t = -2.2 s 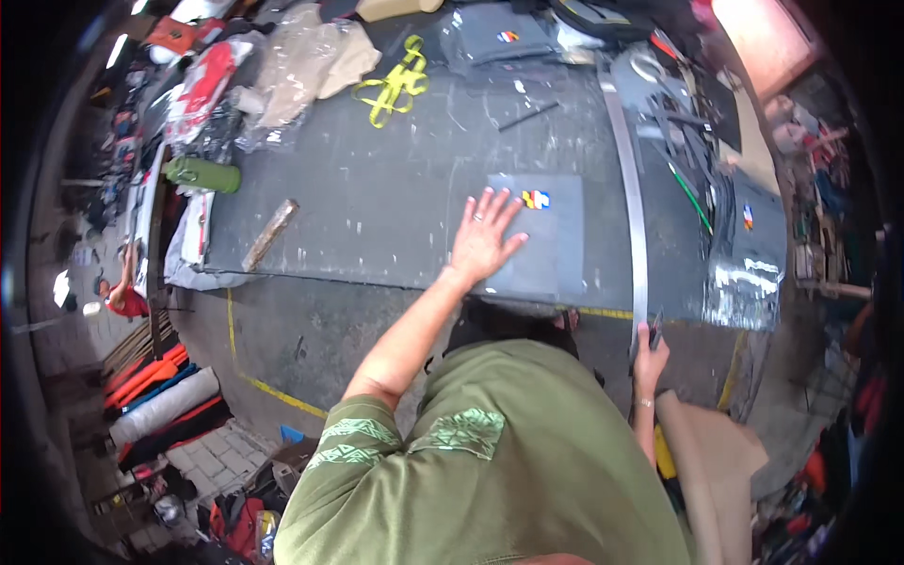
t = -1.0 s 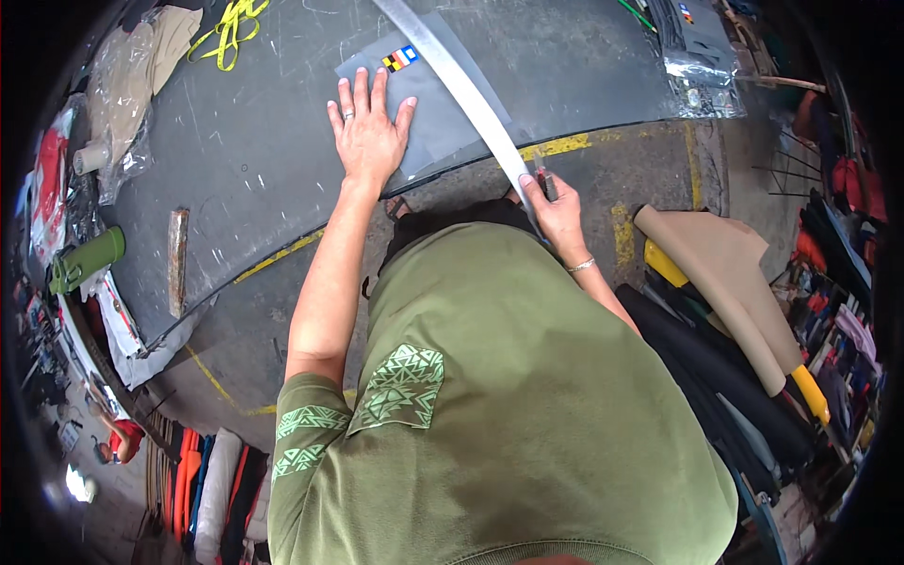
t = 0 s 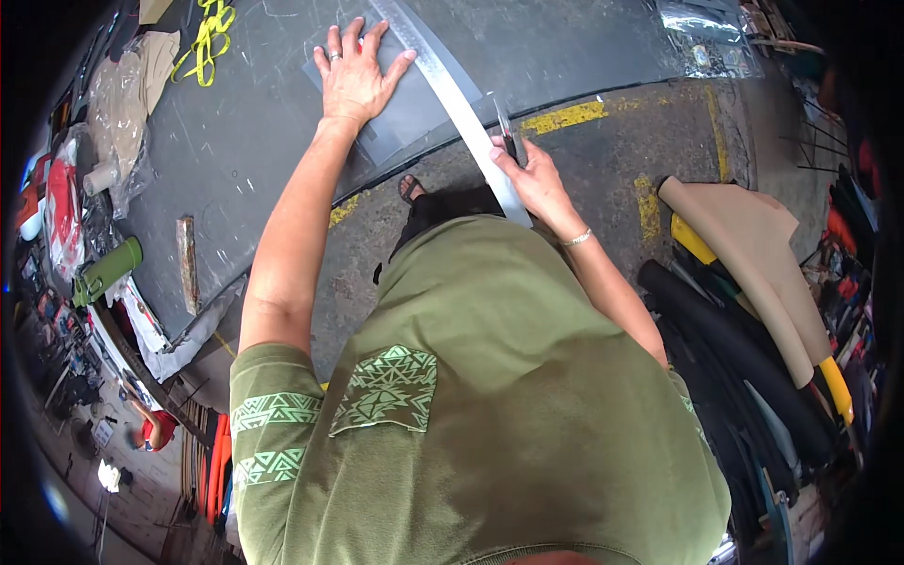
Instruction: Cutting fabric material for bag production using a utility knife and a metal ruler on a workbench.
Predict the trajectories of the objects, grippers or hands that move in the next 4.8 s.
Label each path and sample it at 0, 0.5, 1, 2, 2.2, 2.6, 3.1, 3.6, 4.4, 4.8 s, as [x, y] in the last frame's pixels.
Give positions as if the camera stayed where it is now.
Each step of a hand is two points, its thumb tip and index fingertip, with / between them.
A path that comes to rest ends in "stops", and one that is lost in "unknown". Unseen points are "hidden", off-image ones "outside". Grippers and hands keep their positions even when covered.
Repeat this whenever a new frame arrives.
black and red utility knife: [511, 138] [521, 156] [519, 128] [525, 134] [525, 132] [521, 135] [514, 126] [515, 126] stops
left hand: [412, 53]/[388, 21] [416, 64]/[392, 25] [428, 71]/[388, 28] unknown
right hand: [497, 152]/[501, 147] [511, 164]/[516, 149] [492, 137]/[493, 141] [494, 141]/[497, 150] [494, 141]/[498, 150] [491, 140]/[494, 147] [489, 133]/[490, 140] [491, 134]/[490, 136] stops

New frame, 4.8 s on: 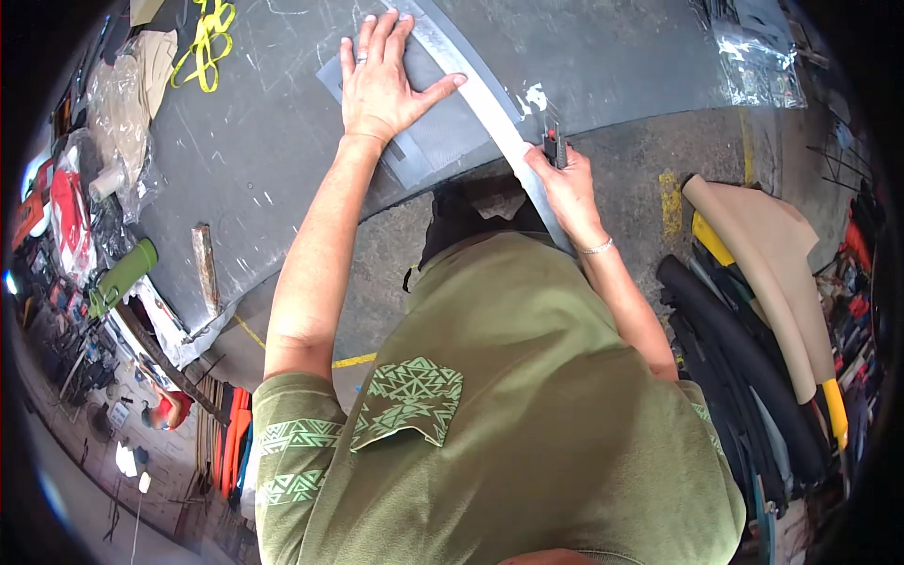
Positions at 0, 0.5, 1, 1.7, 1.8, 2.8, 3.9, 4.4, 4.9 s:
long metal ruler: [492, 116] [493, 115] [493, 114] [494, 115] [494, 115] [516, 112] [470, 86] stops
black and red utility knife: [555, 144] [556, 142] [557, 143] [558, 144] [558, 144] [646, 181] [635, 218] stops
gray fabric panel with flag logo: [417, 99] [418, 100] hidden hidden hidden [430, 86] [404, 73] stops
right hand: [530, 150]/[532, 159] [529, 150]/[530, 157] [529, 151]/[529, 159] [528, 152]/[529, 158] [528, 152]/[529, 158] [629, 175]/[627, 183] [628, 227]/[631, 233] [621, 233]/[625, 238] [625, 229]/[627, 231]

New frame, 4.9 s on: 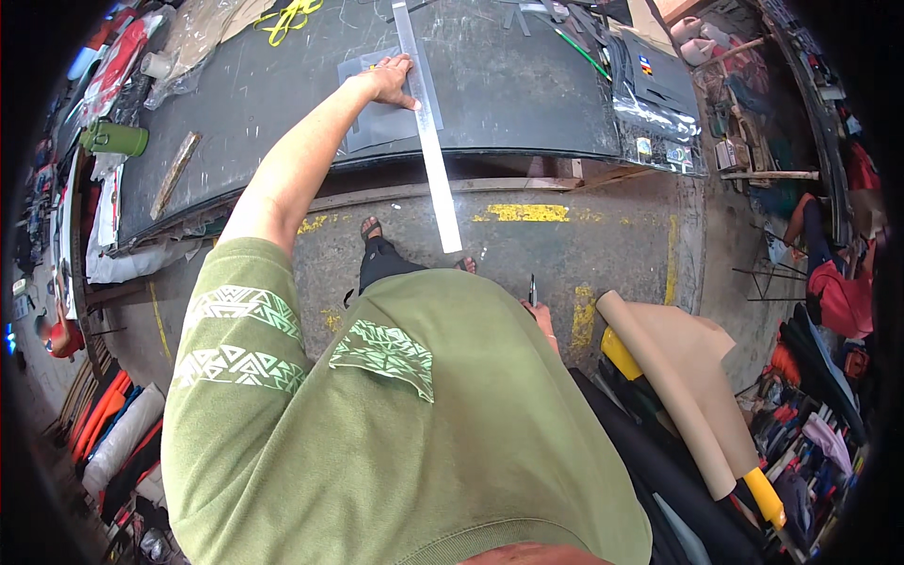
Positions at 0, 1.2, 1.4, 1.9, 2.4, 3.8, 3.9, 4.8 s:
long metal ruler: [427, 127] [446, 133] [439, 129] [430, 130] [432, 131] [436, 138] stops
black and red utility knife: [533, 292] [561, 266] [525, 170] [432, 79] [437, 79] [433, 77] [434, 79] [446, 134]
gray fabric panel with flag logo: [390, 99] [401, 111] [397, 111] [393, 114] [393, 115] [391, 115] [391, 115] [396, 124]
left hand: [418, 111]/[416, 61] [439, 118]/[432, 69] [435, 121]/[425, 71] [425, 120]/[423, 71] stops
right hand: [524, 300]/[527, 305] [547, 267]/[557, 269] [513, 175]/[538, 159] [440, 94]/[443, 69] [444, 92]/[444, 67] [442, 85]/[444, 67] [443, 90]/[446, 72] [456, 151]/[455, 122]

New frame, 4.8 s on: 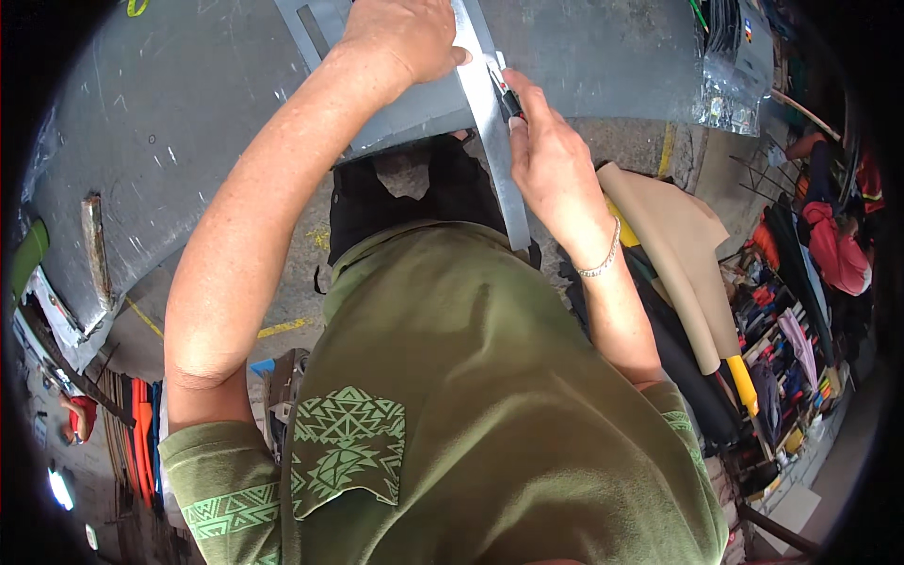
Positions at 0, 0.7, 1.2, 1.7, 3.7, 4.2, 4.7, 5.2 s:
long metal ruler: [480, 96] [476, 100] [482, 108] [478, 112] [453, 54] [461, 29] [460, 36] [488, 26]
black and red utility knife: [506, 96] [655, 86] hidden hidden hidden [623, 168] [544, 151] [560, 162]
gray fabric panel with flag logo: [403, 68] [395, 60] [407, 71] [401, 75] [381, 34] [398, 21] [389, 24] [389, 25]
left hand: [460, 52]/outside [453, 51]/outside [458, 53]/outside [450, 49]/outside [438, 51]/outside [459, 49]/outside [453, 47]/outside [443, 34]/outside
right hand: [525, 127]/[518, 75] [650, 95]/[657, 64] outside outside unknown

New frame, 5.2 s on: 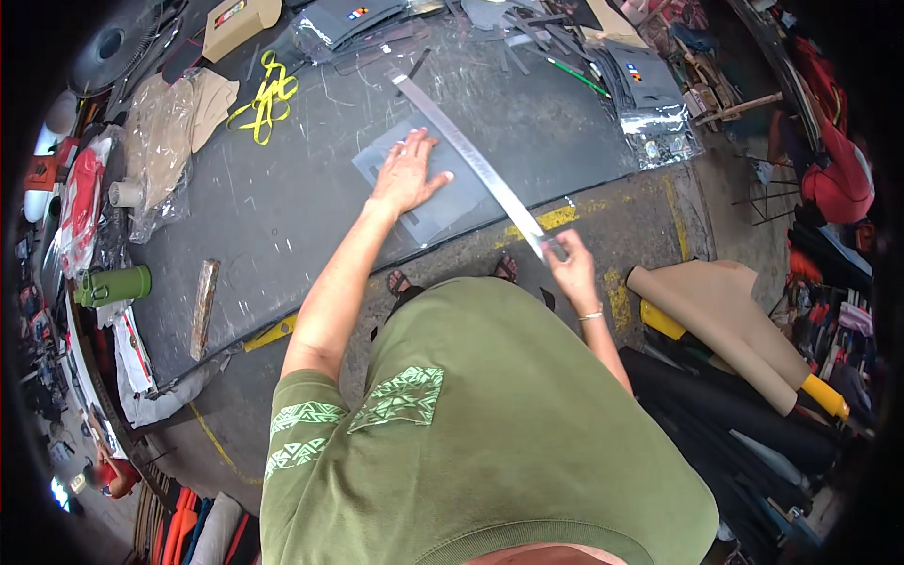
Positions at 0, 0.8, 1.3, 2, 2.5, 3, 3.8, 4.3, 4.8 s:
long metal ruler: [480, 167] [526, 154] [528, 161] [562, 161] [543, 146] [488, 170] [473, 207] stops
black and red utility knife: [557, 249] [595, 250] [607, 224] [633, 234] [609, 230] [549, 243] [518, 239] [513, 235] [512, 229]
gray fabric panel with flag logo: [422, 178] [437, 169] [433, 179] [433, 178] [442, 171] [500, 151] stops
thin dark fabric strip: [417, 66] [417, 66] [442, 71] hidden hidden hidden hidden hidden hidden
left hand: [454, 177]/[434, 138] [425, 210]/[399, 174] [424, 231]/[398, 193] [427, 228]/[398, 194] [444, 221]/[415, 186] [439, 193]/[419, 153] [446, 161]/[424, 128] [450, 164]/[429, 132] [455, 170]/[432, 133]
right hand: [548, 246]/[561, 245] [584, 244]/[590, 251] [592, 219]/[595, 235] [619, 228]/[622, 246] [592, 223]/[597, 234] [533, 233]/[540, 241] [503, 240]/[506, 240] [501, 236]/[502, 234] [496, 228]/[501, 233]

